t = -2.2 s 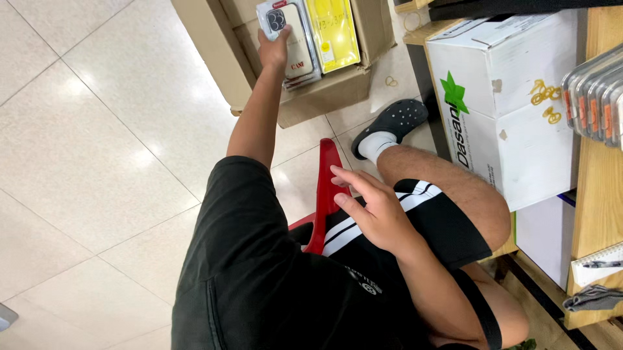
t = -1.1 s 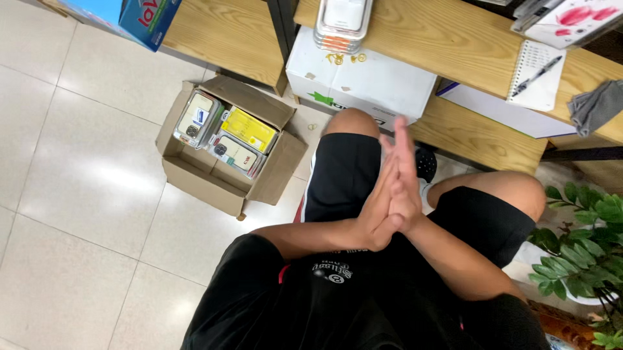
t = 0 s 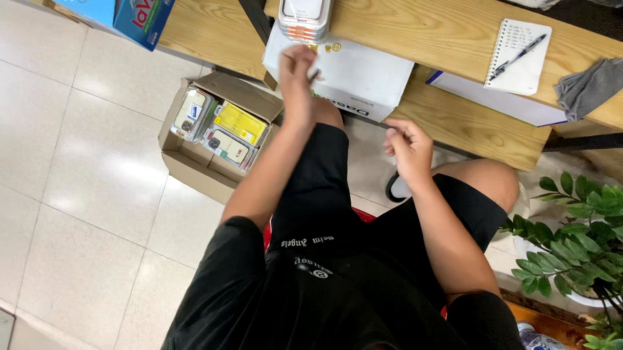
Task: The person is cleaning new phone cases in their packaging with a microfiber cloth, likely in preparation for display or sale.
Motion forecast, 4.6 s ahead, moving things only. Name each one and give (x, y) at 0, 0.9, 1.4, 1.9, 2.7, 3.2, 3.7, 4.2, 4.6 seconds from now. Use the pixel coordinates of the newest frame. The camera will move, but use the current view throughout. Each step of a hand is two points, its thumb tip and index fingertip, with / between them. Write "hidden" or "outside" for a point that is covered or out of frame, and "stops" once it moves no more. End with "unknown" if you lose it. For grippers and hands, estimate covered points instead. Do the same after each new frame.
packaged clear phone case with silver-pink trim: (305, 8) outside outside (319, 6) (426, 120) (404, 96) (399, 87) (393, 89) (393, 90)
gray microfiber cloth: (589, 87) (589, 87) (589, 87) (589, 87) (589, 87) (589, 87) (600, 80) (539, 103) (464, 125)
left hand: (316, 62)/(313, 62) (291, 19)/(292, 19) (279, 17)/(272, 32) (301, 43)/(293, 47) (388, 137)/(391, 105) (403, 107)/(399, 101) (382, 90)/(399, 83) (378, 96)/(394, 83) (377, 97)/(389, 84)
right hand: (388, 131)/(385, 125) (361, 141)/(358, 136) (355, 149)/(353, 140) (358, 150)/(355, 141) (414, 139)/(417, 126) (573, 103)/(587, 101) (586, 102)/(592, 101) (590, 114)/(574, 134) (507, 114)/(500, 111)

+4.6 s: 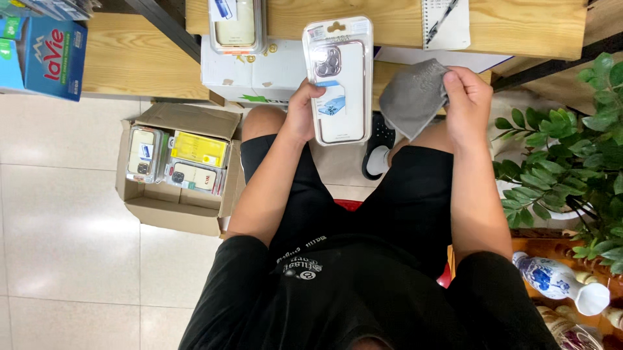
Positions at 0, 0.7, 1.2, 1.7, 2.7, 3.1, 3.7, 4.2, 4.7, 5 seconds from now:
packaged clear phone case with silver-pink trim: (339, 81) (363, 110) (361, 99) (361, 101) (361, 98) (356, 114) (355, 118) (353, 109) (345, 106) (324, 86)
gray microfiber cloth: (414, 97) (387, 148) (381, 83) (385, 85) (384, 89) (383, 89) (389, 83) (389, 92) (377, 79) (351, 117)
left hand: (325, 91)/(333, 76) (339, 118)/(355, 101) (357, 124)/(364, 83) (354, 128)/(368, 96) (355, 125)/(363, 91) (355, 130)/(366, 92) (352, 131)/(362, 98) (337, 124)/(342, 93) (332, 116)/(335, 81) (320, 98)/(321, 63)
right hand: (449, 75)/(441, 73) (405, 112)/(391, 109) (375, 108)/(378, 83) (381, 105)/(376, 85) (370, 108)/(369, 90) (374, 96)/(380, 66) (377, 94)/(373, 74) (380, 103)/(386, 78) (370, 94)/(374, 65) (349, 132)/(351, 107)

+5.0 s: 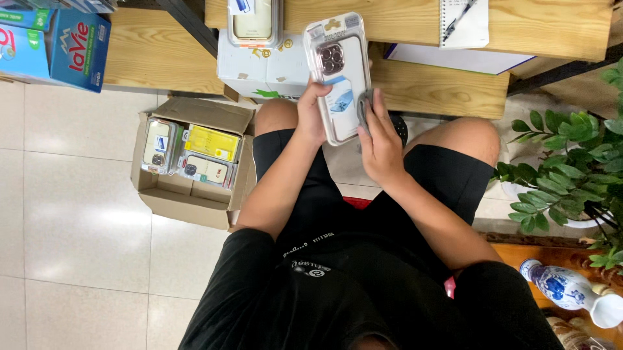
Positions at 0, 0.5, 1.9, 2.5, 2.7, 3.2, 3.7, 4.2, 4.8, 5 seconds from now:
packaged clear phone case with silver-pink trim: (339, 79) (354, 80) (342, 82) (344, 80) (341, 82) (351, 84) (367, 89) (371, 93) (366, 93) (363, 96)
gray microfiber cloth: (365, 109) (352, 103) (344, 122) (347, 115) (347, 119) (363, 114) (354, 95) (362, 87) (372, 78) (379, 56)
left hand: (335, 91)/(337, 56) (333, 85)/(364, 87) (324, 74)/(352, 73) (325, 79)/(355, 66) (318, 72)/(356, 65) (325, 71)/(371, 71) (327, 84)/(379, 82) (341, 110)/(373, 87) (347, 107)/(371, 86) (337, 96)/(369, 86)
right hand: (362, 125)/(365, 100) (352, 129)/(344, 97) (334, 143)/(336, 113) (333, 138)/(341, 103) (333, 145)/(333, 114) (349, 150)/(342, 124) (343, 121)/(342, 81) (354, 110)/(363, 70) (348, 111)/(357, 72) (348, 95)/(360, 53)

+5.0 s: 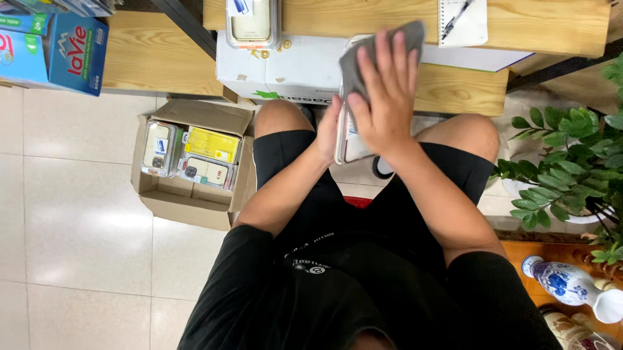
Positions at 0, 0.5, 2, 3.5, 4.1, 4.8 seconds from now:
packaged clear phone case with silver-pink trim: (362, 99) (348, 83) (365, 92) (371, 102) (341, 76) (367, 82)
gray microfiber cloth: (378, 60) (358, 118) (379, 119) (382, 83) (358, 124) (369, 119)
left hand: (336, 100)/(368, 89) (322, 89)/(367, 69) (336, 92)/(370, 86) (336, 92)/(372, 85) (331, 89)/(321, 55) (349, 86)/(372, 71)
right hand: (347, 99)/(358, 58) (335, 146)/(336, 114) (375, 135)/(368, 109) (353, 101)/(367, 64) (336, 151)/(328, 132) (380, 131)/(385, 96)

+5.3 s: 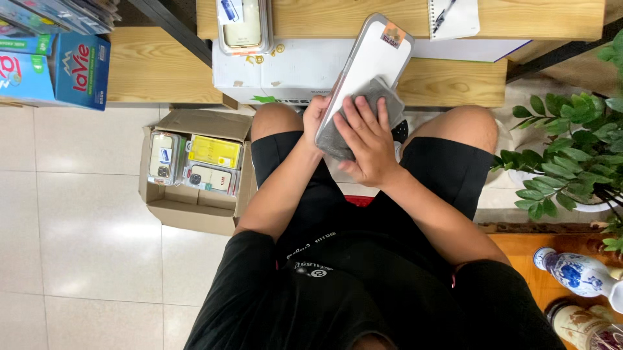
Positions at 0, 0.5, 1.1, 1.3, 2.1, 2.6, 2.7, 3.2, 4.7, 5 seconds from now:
packaged clear phone case with silver-pink trim: (366, 83) (359, 81) (371, 97) (372, 94) (364, 90) (357, 79) (351, 77) (357, 73) (343, 87) (335, 88)
gray microfiber cloth: (362, 119) (353, 112) (365, 94) (369, 73) (367, 82) (350, 102) (346, 115) (351, 101) (342, 120) (348, 124)
left hand: (329, 90)/(346, 90) (326, 87)/(346, 71) (334, 84)/(350, 64) (337, 87)/(352, 64) (327, 83)/(343, 67) (319, 76)/(334, 61) (315, 75)/(329, 59) (325, 78)/(336, 59) (310, 73)/(324, 67) (297, 70)/(329, 65)
right hand: (339, 169)/(334, 115) (335, 140)/(346, 101) (335, 117)/(340, 76) (339, 105)/(344, 58) (344, 110)/(342, 76) (319, 130)/(316, 93) (318, 144)/(313, 111) (327, 125)/(327, 88) (318, 152)/(318, 119) (354, 137)/(338, 129)

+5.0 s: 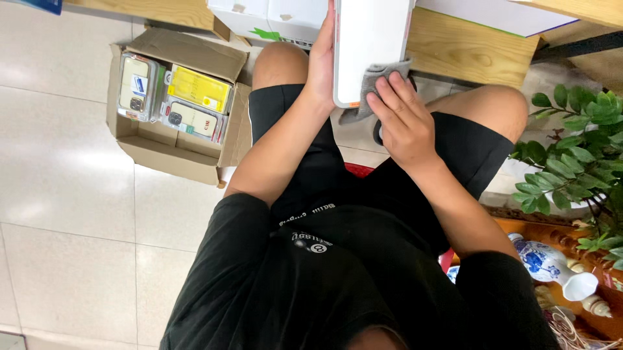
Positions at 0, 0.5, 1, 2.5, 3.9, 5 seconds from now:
packaged clear phone case with silver-pink trim: (371, 41) (419, 49) (392, 9) outside outside outside
gray microfiber cloth: (380, 89) (426, 43) (370, 81) (431, 40) (427, 41) (456, 91)
packaged gold-trim phone case: outside outside outside outside outside (475, 67)
left hand: (333, 8)/(375, 8) (369, 35)/(395, 12) (354, 17)/outside outside outside (415, 125)/(366, 59)
right hand: (383, 107)/(366, 94) (429, 45)/(441, 7) (348, 110)/(375, 63) (458, 29)/(464, 23) (452, 27)/(451, 14) (426, 84)/(430, 84)

